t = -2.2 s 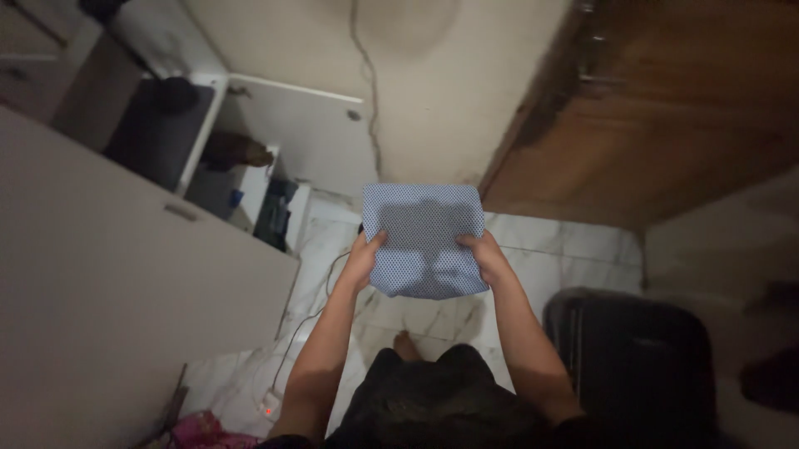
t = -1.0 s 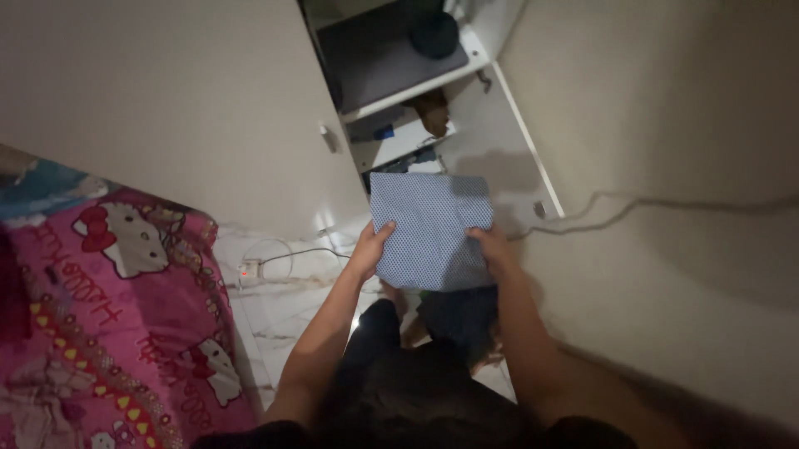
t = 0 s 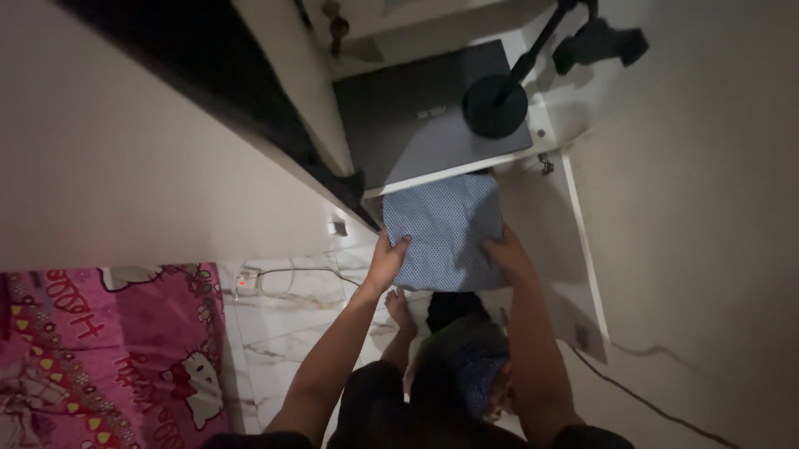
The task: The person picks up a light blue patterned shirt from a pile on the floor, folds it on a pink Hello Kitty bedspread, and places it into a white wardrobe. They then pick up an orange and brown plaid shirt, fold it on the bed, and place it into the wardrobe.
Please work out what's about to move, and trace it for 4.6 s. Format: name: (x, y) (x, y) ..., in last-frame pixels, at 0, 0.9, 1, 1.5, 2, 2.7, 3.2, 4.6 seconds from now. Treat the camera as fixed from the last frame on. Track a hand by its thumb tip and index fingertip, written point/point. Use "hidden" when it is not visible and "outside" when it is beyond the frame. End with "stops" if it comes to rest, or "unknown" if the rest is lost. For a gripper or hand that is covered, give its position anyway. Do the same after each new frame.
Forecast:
light blue patterned shirt: (444, 233) (438, 222) (434, 214) (419, 168) (393, 147) (386, 158) (407, 182) (407, 182)
left hand: (408, 239)/(408, 226) (400, 219)/(384, 201) (397, 213)/(383, 197) (397, 170)/(386, 155) (399, 159)/(380, 145) (400, 176)/(384, 165) (424, 221)/(423, 206) (391, 438)/(407, 395)
right hand: (484, 244)/(483, 220) (466, 232)/(469, 206) (463, 223)/(479, 200) (451, 151)/(440, 145) (400, 143)/(408, 126) (405, 174)/(410, 163) (430, 218)/(427, 206) (404, 433)/(413, 395)

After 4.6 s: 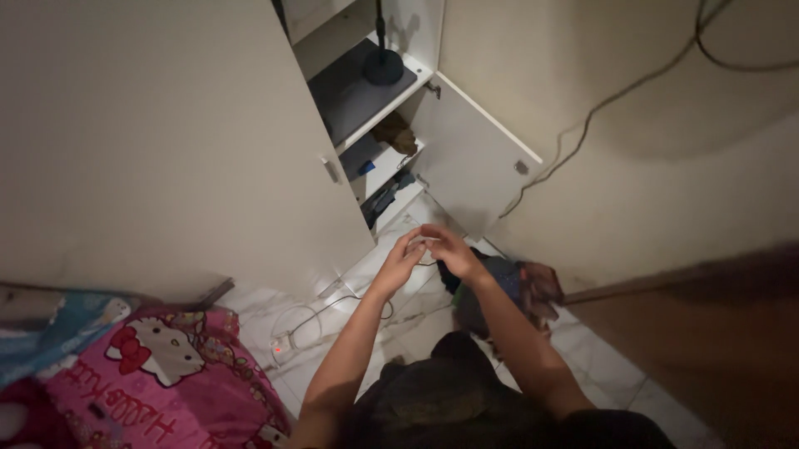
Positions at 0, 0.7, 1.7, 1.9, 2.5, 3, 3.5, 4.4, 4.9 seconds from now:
orange and brown plaid cloth: (539, 289) (539, 289) (539, 289) (539, 289) (539, 289) (538, 281) (551, 282) (556, 338) (642, 420)
left hand: (422, 247)/(419, 229) (511, 340)/(519, 333) (573, 392)/(572, 389) (556, 376)/(554, 374) (527, 319)/(531, 321) (528, 304)/(529, 300) (517, 318)/(517, 316) (560, 359)/(561, 374) (595, 346)/(606, 356)
right hand: (429, 245)/(423, 227) (519, 333)/(519, 329) (579, 388)/(572, 386) (557, 374)/(550, 374) (528, 309)/(535, 304) (519, 301)/(525, 297) (543, 306)/(545, 305) (610, 357)/(615, 352) outside/(776, 444)

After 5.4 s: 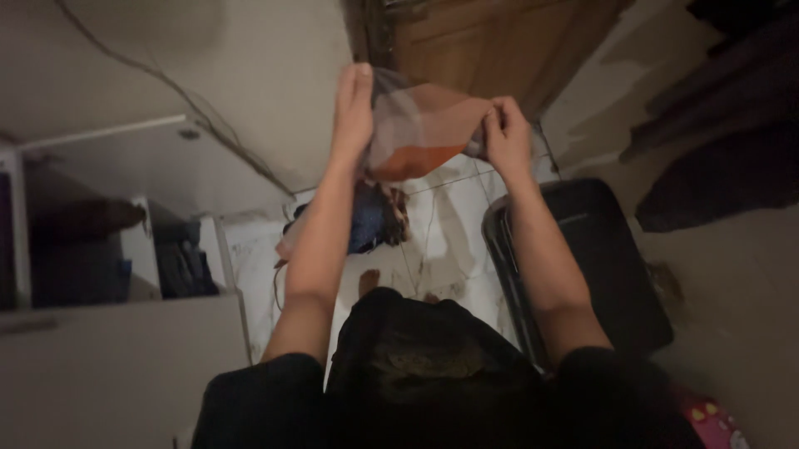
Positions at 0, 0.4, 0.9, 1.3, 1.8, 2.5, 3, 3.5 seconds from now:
orange and brown plaid cloth: (418, 127) (453, 172) (410, 140) (412, 75) (437, 155) (503, 329) outside outside
left hand: (364, 69)/(371, 70) (430, 162)/(427, 160) (364, 65)/(379, 66) (367, 38)/(394, 38) (409, 73)/(443, 86) (547, 307)/(576, 331) outside outside
right hand: (493, 104)/(492, 100) (485, 111)/(480, 112) (484, 126)/(493, 106) (431, 137)/(468, 111) (539, 152)/(553, 150) (592, 354)/(600, 335) outside outside

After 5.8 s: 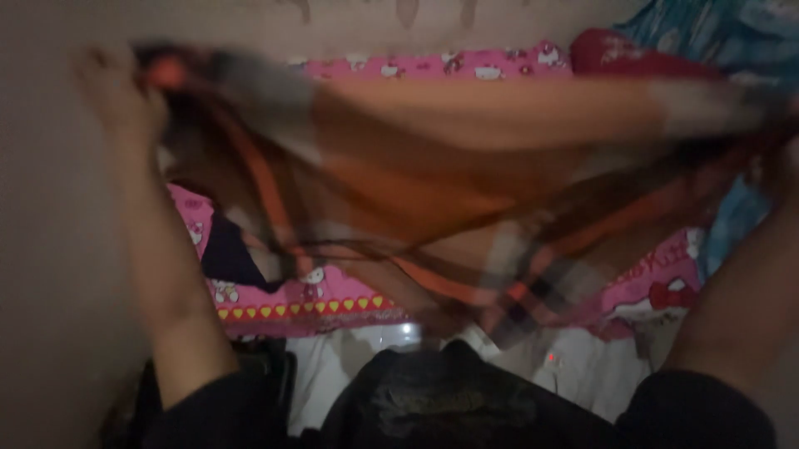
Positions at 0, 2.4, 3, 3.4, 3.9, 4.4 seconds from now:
orange and brown plaid cloth: (449, 181) (361, 115) (376, 235) (375, 220) (381, 169) (384, 183)
left hand: (143, 86)/(120, 55) (93, 148)/(93, 143) (151, 301)/(150, 298) (154, 265)/(164, 264) (215, 121)/(225, 119) (242, 209)/(237, 227)
right hand: outside/(783, 124) (676, 128)/(658, 127) (612, 306)/(609, 304) (587, 291)/(583, 294) (588, 146)/(579, 146) (549, 242)/(548, 249)

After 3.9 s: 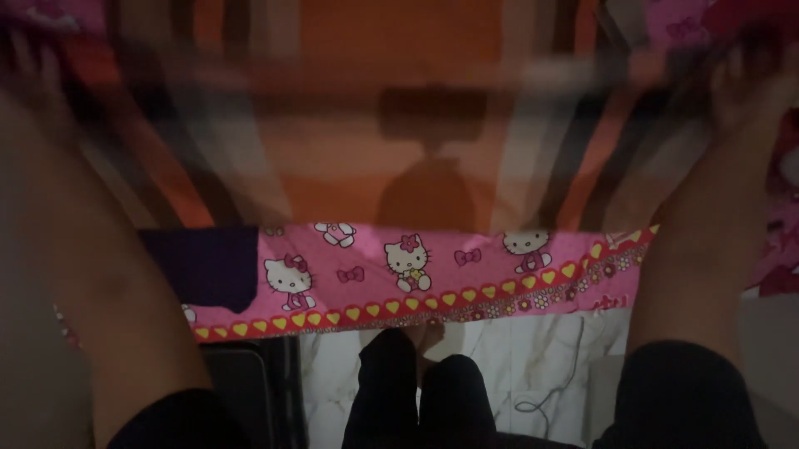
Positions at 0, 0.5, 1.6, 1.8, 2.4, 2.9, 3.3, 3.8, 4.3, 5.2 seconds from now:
orange and brown plaid cloth: (399, 118) (393, 107) (400, 80) (397, 89) (420, 87) (410, 85) (416, 91) (393, 86) (371, 99) (429, 103)
white and pink checked cloth: hidden hidden (646, 98) (641, 93) (723, 170) (731, 159) stops
left hand: (35, 27)/(54, 22) (173, 167)/(177, 191) (200, 4)/outside (332, 108)/(328, 104) (581, 150)/(583, 117) (578, 137)/(563, 102) (580, 143)/(557, 107) (562, 152)/(548, 145) (539, 162)/(536, 169) (615, 181)/(595, 184)
right hand: (786, 56)/(764, 54) (630, 194)/(625, 201) (695, 74)/(721, 61) (607, 149)/(636, 131) (740, 208)/(789, 211) (630, 116)/(639, 114) (635, 106)/(634, 93) (538, 81)/(560, 50) (547, 100)/(567, 90) (636, 120)/(638, 105)

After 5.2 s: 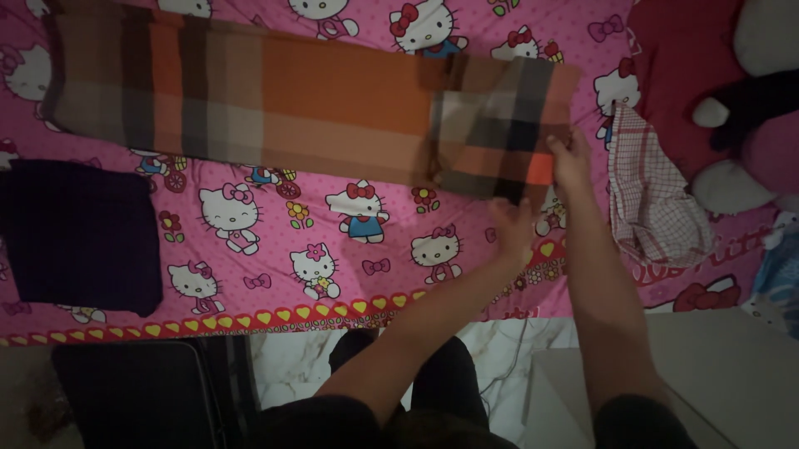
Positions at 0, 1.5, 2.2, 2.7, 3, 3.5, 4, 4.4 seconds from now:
orange and brown plaid cloth: (325, 110) (291, 109) (299, 115) (252, 97) (268, 97) (273, 99) (366, 114) (297, 102)
left hand: (528, 202)/(514, 201) (429, 192)/(435, 188) (414, 209)/(425, 210) (356, 177)/(331, 172) (335, 168)/(324, 169) (350, 164)/(354, 165) (441, 193)/(455, 210) (340, 163)/(320, 149)
right hand: (548, 138)/(554, 120) (469, 92)/(466, 100) (448, 141)/(447, 131) (308, 82)/(326, 77) (360, 99)/(378, 97) (375, 91)/(380, 96) (470, 108)/(471, 109) (332, 57)/(344, 46)

